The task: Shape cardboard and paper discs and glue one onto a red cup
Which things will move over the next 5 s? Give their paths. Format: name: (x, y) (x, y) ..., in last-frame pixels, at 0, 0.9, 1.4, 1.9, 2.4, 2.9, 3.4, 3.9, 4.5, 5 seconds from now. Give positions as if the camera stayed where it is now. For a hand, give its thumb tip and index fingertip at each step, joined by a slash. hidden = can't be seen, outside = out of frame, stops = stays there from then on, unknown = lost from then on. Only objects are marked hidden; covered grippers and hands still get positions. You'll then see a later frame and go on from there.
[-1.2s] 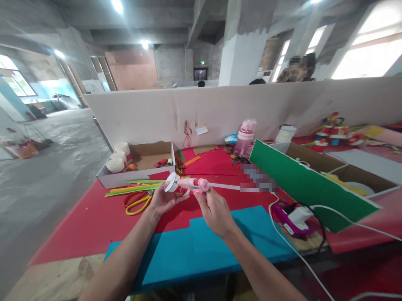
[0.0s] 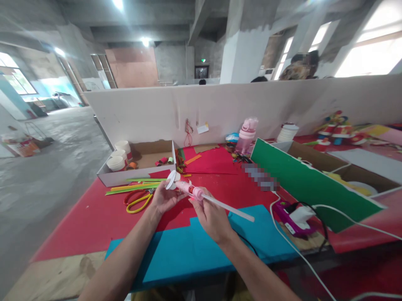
pink hot glue gun: (191, 191) (199, 190) (196, 183) (193, 181) (193, 183) (192, 185) (191, 187) (192, 187) (196, 184) (196, 179)
left hand: (171, 181)/(176, 180) (166, 185)/(177, 178) (162, 185)/(174, 181) (163, 186)/(175, 180) (164, 185)/(174, 180) (164, 184)/(171, 181) (166, 182)/(175, 180) (169, 181)/(177, 180) (168, 182)/(178, 178) (167, 183)/(179, 178)
right hand: (193, 200)/(191, 193) (203, 200)/(198, 193) (199, 192)/(194, 192) (197, 189)/(193, 187) (196, 192)/(192, 187) (195, 194)/(190, 187) (194, 196)/(190, 189) (194, 196)/(193, 189) (199, 193)/(194, 186) (200, 186)/(197, 188)

